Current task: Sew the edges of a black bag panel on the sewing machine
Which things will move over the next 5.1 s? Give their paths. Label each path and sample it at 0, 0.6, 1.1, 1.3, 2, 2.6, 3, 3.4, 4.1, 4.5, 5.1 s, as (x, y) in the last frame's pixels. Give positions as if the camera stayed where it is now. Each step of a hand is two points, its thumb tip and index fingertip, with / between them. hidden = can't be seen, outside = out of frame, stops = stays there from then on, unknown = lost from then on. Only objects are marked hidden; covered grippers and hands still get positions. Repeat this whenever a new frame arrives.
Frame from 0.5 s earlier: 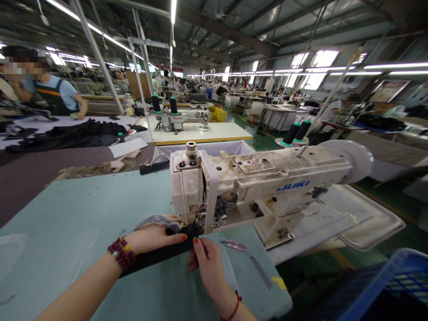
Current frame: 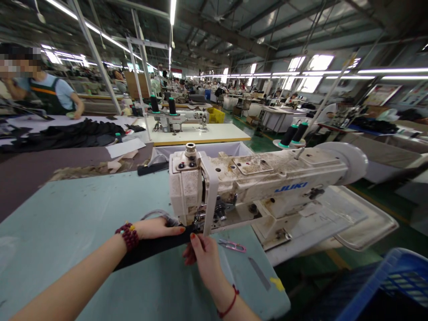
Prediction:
black bag panel with plastic-wrapped handle: (154, 243) (154, 236) (153, 239) (154, 239) (152, 244) (145, 266) (147, 266) (159, 290) (175, 285) (177, 274) (183, 281)
left hand: (181, 229)/(175, 234) (181, 229)/(184, 222) (182, 227)/(184, 220) (182, 227)/(182, 222) (183, 227)/(181, 229) (183, 232)/(177, 251) (183, 232)/(179, 249) (183, 238)/(183, 251) (174, 271)/(177, 253) (189, 228)/(191, 225) (192, 231)/(195, 228)
right hand: (193, 231)/(187, 248) (189, 232)/(183, 245) (346, 129)/(352, 134) (341, 147)/(341, 153) (362, 155)/(356, 164) (331, 143)/(334, 148) (361, 144)/(349, 153) (367, 168)/(354, 171) (348, 187)/(333, 187) (354, 159)/(348, 163) (230, 244)/(222, 246)

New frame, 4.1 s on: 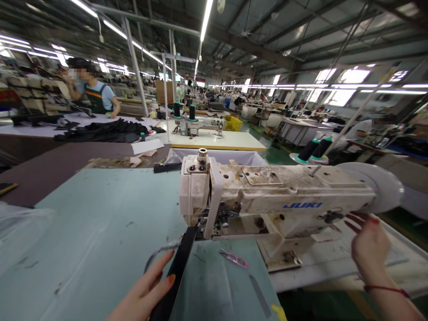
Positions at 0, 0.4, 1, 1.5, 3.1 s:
black bag panel with plastic-wrapped handle: (173, 281) (176, 270) (181, 279) (182, 284) (185, 278)
left hand: (173, 266)/(179, 250) (192, 228)/(195, 226) (195, 232)/(199, 230) (196, 234)/(197, 236) (187, 230)/(188, 220)
right hand: (377, 216)/(358, 212) (387, 184)/(379, 187) (231, 252)/(223, 253) (197, 249)/(196, 269) (383, 189)/(389, 175)

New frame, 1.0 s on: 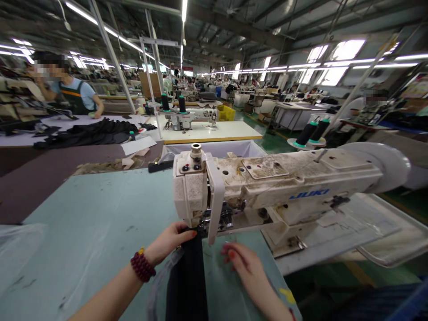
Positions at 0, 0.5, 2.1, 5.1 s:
left hand: (198, 233)/(201, 230) (198, 234)/(200, 236) (189, 232)/(189, 220) unknown
right hand: (237, 250)/(229, 250) (201, 251)/(202, 270) (388, 169)/(392, 154) (215, 314)/(208, 301)

